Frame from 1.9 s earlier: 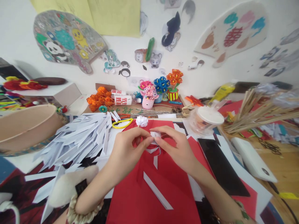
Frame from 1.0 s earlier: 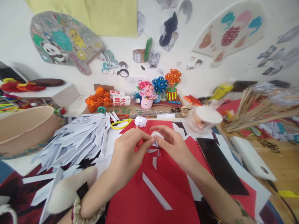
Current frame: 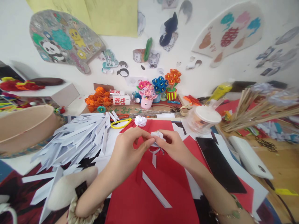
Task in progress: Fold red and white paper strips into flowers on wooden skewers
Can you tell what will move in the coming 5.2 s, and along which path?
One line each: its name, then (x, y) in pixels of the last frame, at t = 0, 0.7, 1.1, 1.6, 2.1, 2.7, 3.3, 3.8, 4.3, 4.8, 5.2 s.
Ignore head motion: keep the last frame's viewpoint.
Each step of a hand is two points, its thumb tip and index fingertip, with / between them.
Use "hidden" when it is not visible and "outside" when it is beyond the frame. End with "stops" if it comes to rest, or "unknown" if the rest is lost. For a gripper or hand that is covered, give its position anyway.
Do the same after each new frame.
red and white folded paper flower: (156, 139) (157, 140) (156, 139) (156, 140) (150, 140) (152, 139) (155, 133) (157, 132) (157, 133) (157, 133) (154, 135)
left hand: (152, 139)/(152, 143) (153, 139)/(152, 145) (155, 137)/(154, 146) (153, 139)/(152, 145) (149, 138)/(148, 144) (151, 141)/(149, 145) (153, 137)/(150, 142) (149, 135)/(149, 140) (151, 137)/(152, 140) (148, 135)/(147, 140) (146, 135)/(145, 144)
right hand: (152, 136)/(158, 145) (153, 136)/(161, 145) (154, 135)/(156, 144) (152, 133)/(153, 143) (153, 139)/(152, 138) (156, 137)/(155, 141) (154, 134)/(153, 125) (153, 137)/(153, 126) (153, 138)/(150, 130) (152, 138)/(152, 128) (151, 139)/(148, 132)

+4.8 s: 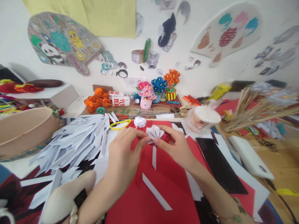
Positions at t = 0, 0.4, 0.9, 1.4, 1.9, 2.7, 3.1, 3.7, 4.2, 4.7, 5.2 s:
right hand: (152, 140)/(151, 129) (150, 141)/(148, 134) (153, 137)/(152, 127) (153, 134)/(147, 137) (153, 135)/(148, 139) (155, 133)/(149, 132) (156, 132)/(149, 139) (154, 133)/(147, 131) (156, 131)/(150, 128) (152, 137)/(150, 132) (152, 136)/(146, 133)

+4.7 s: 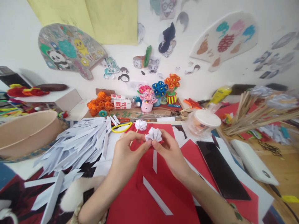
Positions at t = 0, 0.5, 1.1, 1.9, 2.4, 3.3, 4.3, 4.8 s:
red and white folded paper flower: (154, 136) (152, 137) (152, 139) (156, 145) (156, 146) (157, 141) (154, 138) (154, 140)
left hand: (150, 141)/(147, 144) (149, 140)/(147, 146) (149, 140)/(149, 144) (147, 145)/(148, 149) (145, 143)/(146, 149) (144, 136)/(144, 142) (146, 134)/(143, 142) (150, 142)/(147, 145)
right hand: (152, 139)/(151, 135) (152, 138)/(147, 136) (154, 138)/(144, 140) (150, 158)/(147, 148) (150, 158)/(148, 150) (151, 149)/(151, 136) (153, 143)/(151, 138) (154, 141)/(150, 137)

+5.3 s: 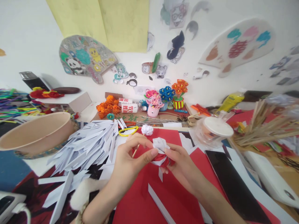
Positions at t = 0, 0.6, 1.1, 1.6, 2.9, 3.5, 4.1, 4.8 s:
left hand: (157, 149)/(153, 152) (156, 145)/(152, 153) (155, 147)/(153, 154) (158, 151)/(156, 159) (158, 149)/(154, 155) (152, 144)/(153, 152) (155, 151)/(153, 147) (157, 153)/(158, 155)
right hand: (162, 148)/(157, 151) (160, 149)/(157, 155) (158, 150)/(153, 153) (160, 157)/(158, 155) (160, 155)/(160, 146) (157, 157)/(157, 146) (160, 155)/(159, 150) (160, 165)/(154, 135)

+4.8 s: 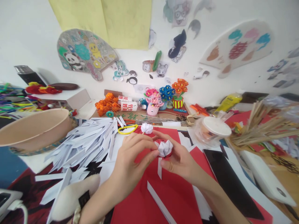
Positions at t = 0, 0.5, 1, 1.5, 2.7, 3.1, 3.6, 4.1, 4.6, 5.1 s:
red and white folded paper flower: (164, 149) (161, 147) (165, 145) (164, 148) (160, 148) (159, 152) (158, 154) (158, 154) (161, 156) (169, 145)
left hand: (158, 151)/(159, 153) (156, 169)/(165, 167) (160, 158)/(161, 157) (160, 155)/(162, 156) (155, 151)/(156, 155) (156, 148)/(158, 148) (156, 149)/(160, 150) (152, 150)/(158, 156) (152, 155)/(165, 164) (162, 156)/(173, 161)
right hand: (160, 163)/(154, 133) (170, 149)/(157, 133) (172, 152)/(165, 134) (167, 148)/(158, 141) (165, 152)/(166, 151) (165, 151)/(165, 152) (163, 147)/(162, 148) (160, 149)/(158, 147) (157, 148)/(150, 146) (163, 144)/(159, 134)

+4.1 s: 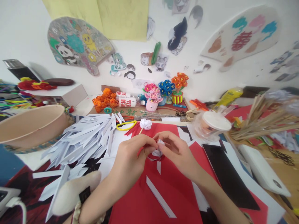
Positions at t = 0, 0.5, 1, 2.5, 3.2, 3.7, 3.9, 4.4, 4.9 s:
red and white folded paper flower: (157, 150) (160, 152) (168, 140) (168, 133) (169, 136) (168, 141) (170, 142) (170, 143) (168, 136)
left hand: (151, 146)/(157, 152) (150, 151)/(164, 160) (161, 152)/(172, 157) (161, 149)/(161, 158) (171, 147)/(171, 155) (171, 147)/(171, 149) (170, 146)/(169, 150) (168, 143)/(168, 150) (162, 142)/(165, 146)
right hand: (159, 144)/(156, 143) (156, 144)/(149, 142) (162, 140)/(158, 130) (167, 142)/(166, 123) (170, 134)/(164, 131) (171, 136)/(162, 136) (173, 134)/(164, 137) (170, 139)/(163, 133) (171, 141)/(171, 142)

